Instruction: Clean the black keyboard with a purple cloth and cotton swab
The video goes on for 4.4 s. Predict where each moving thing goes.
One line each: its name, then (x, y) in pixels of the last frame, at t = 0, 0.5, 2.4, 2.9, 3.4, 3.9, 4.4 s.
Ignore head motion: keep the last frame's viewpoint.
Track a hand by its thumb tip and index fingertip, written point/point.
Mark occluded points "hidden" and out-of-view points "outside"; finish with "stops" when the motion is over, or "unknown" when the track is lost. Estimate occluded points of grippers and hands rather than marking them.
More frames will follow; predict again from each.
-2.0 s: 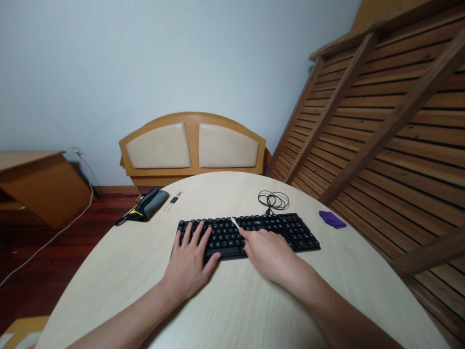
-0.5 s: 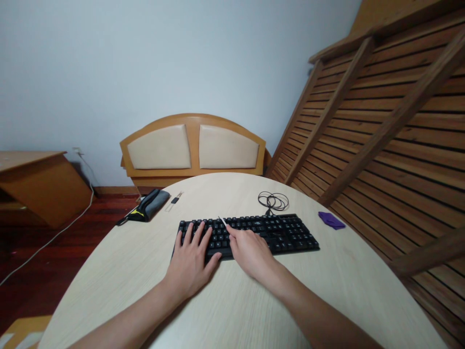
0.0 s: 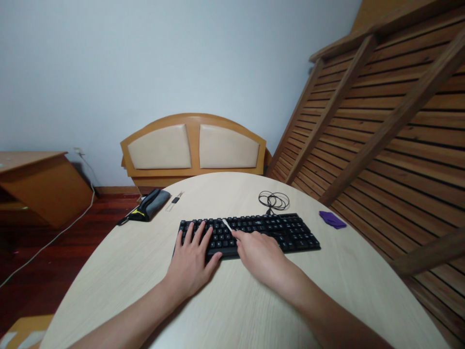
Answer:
long white cotton swab: (230, 229) (234, 239) (243, 258) (234, 254) (230, 244) (227, 235) (221, 228)
right hand: (241, 241)/(232, 234) (252, 257)/(241, 250) (252, 284)/(244, 275) (246, 282)/(235, 269) (249, 270)/(235, 254) (249, 259)/(232, 241) (241, 250)/(227, 232)

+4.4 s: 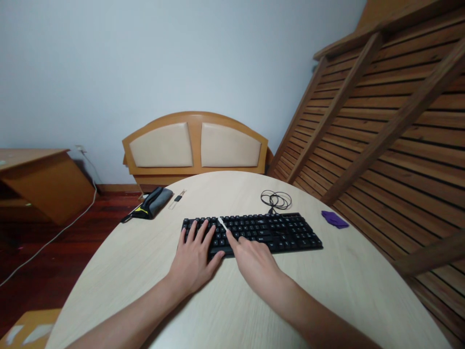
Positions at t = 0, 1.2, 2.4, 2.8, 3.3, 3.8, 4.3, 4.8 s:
long white cotton swab: (225, 227) (222, 232) (232, 251) (229, 249) (229, 251) (225, 246) (222, 238) (220, 232)
right hand: (245, 249)/(230, 231) (234, 250)/(224, 237) (256, 282)/(236, 261) (256, 281)/(233, 258) (249, 279)/(234, 259) (245, 272)/(231, 259) (238, 262)/(228, 249) (240, 257)/(224, 238)

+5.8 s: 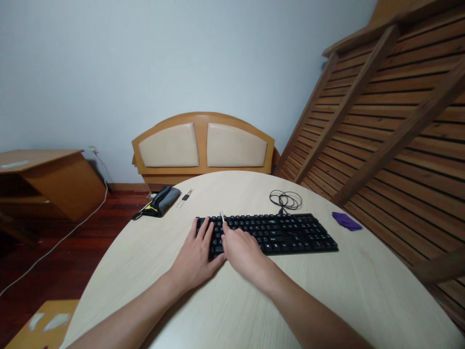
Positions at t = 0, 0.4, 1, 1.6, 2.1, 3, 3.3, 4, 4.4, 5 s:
long white cotton swab: (223, 219) (218, 223) (218, 230) (225, 242) (231, 251) (218, 254) (216, 249) (210, 234) (207, 226) (212, 221)
left hand: (226, 254)/(218, 224) (224, 253)/(211, 222) (223, 252)/(209, 222) (223, 253)/(209, 221) (223, 253)/(209, 221) (216, 257)/(208, 221) (215, 257)/(209, 221) (204, 262)/(204, 217) stops
right hand: (225, 236)/(225, 224) (222, 236)/(219, 225) (226, 248)/(221, 237) (240, 264)/(230, 248) (256, 282)/(238, 263) (235, 284)/(222, 262) (232, 277)/(220, 256) (219, 256)/(213, 240) (212, 242)/(208, 231) (216, 238)/(214, 226)

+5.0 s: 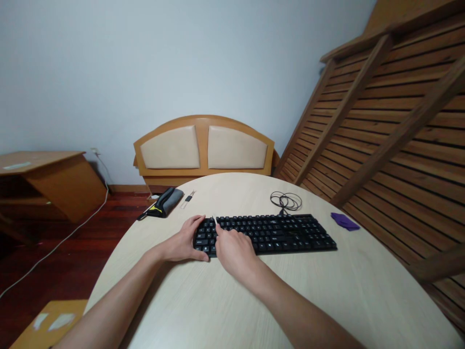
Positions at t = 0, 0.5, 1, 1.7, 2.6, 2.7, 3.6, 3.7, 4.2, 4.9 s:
long white cotton swab: (216, 221) (219, 234) (225, 248) (214, 258) (206, 232) (205, 228) (205, 247) (207, 252) (215, 265) (266, 260)
left hand: (208, 260)/(206, 216) (208, 260)/(207, 215) (209, 261)/(207, 215) (207, 262)/(206, 216) (205, 260)/(203, 214) (205, 260)/(202, 214) (204, 260)/(199, 211) (204, 260)/(199, 211) (193, 261)/(198, 216) (223, 245)/(222, 222)
right hand: (221, 237)/(218, 226) (228, 253)/(221, 239) (242, 273)/(229, 253) (230, 286)/(218, 263) (214, 253)/(210, 237) (210, 247)/(208, 234) (214, 267)/(205, 250) (217, 272)/(208, 256) (231, 291)/(214, 267) (298, 267)/(269, 257)

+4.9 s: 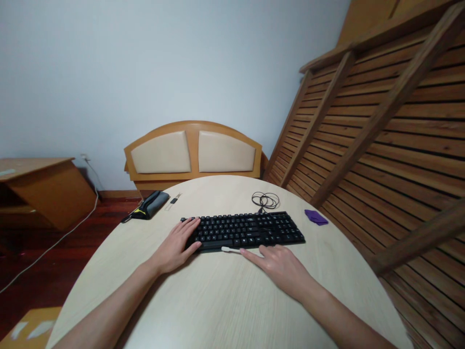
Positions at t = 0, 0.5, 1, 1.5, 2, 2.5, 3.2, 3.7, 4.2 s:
black wired keyboard: (241, 231) (241, 230) (239, 229) (237, 231) (238, 235) (243, 246) (241, 248) (247, 248) (253, 252)
long white cotton swab: (234, 251) (282, 242) (299, 241) (324, 221) (325, 225) (322, 218) (330, 233) stops
black keycap puller with metal prongs: (174, 201) (174, 201) (174, 201) (174, 201) (174, 201) (174, 201) (176, 198) (181, 201) (189, 210)
left hand: (200, 242)/(201, 221) (201, 242)/(201, 221) (199, 243)/(202, 223) (197, 242)/(202, 224) (192, 243)/(202, 224) (190, 255)/(207, 229) (184, 201)/(182, 201) (186, 205)/(181, 205) (189, 211)/(192, 210)
right hand: (267, 258)/(242, 251) (304, 245)/(288, 237) (323, 243)/(308, 237) (331, 230)/(327, 224) (332, 231)/(332, 232) (317, 224)/(318, 219) (244, 230)/(242, 225) (249, 228)/(246, 226) (252, 228)/(253, 233)

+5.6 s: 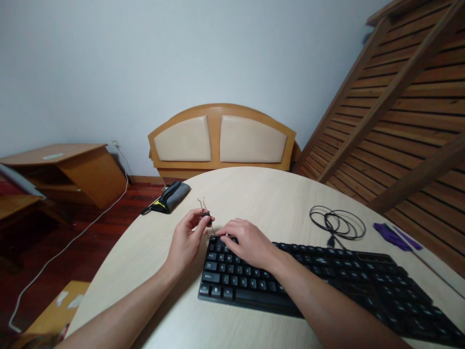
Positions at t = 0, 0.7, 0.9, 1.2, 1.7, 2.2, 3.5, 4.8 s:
black wired keyboard: (318, 283) (315, 286) (323, 307) (331, 336) (325, 330) (324, 328) (320, 327) (319, 325)
black keycap puller with metal prongs: (206, 214) (200, 214) (202, 215) (209, 222) (213, 222) (213, 224) (215, 234) (212, 223)
left hand: (211, 217)/(208, 214) (208, 214)/(205, 212) (209, 216)/(206, 214) (216, 222)/(213, 219) (220, 224)/(218, 224) (219, 226)/(217, 228) (220, 237)/(219, 240) (220, 227)/(216, 238)
right hand: (222, 238)/(215, 237) (220, 239)/(220, 242) (222, 245)/(222, 249) (227, 256)/(228, 256) (229, 251)/(223, 249) (225, 254)/(222, 246) (220, 253)/(221, 249) (219, 248)/(217, 250)

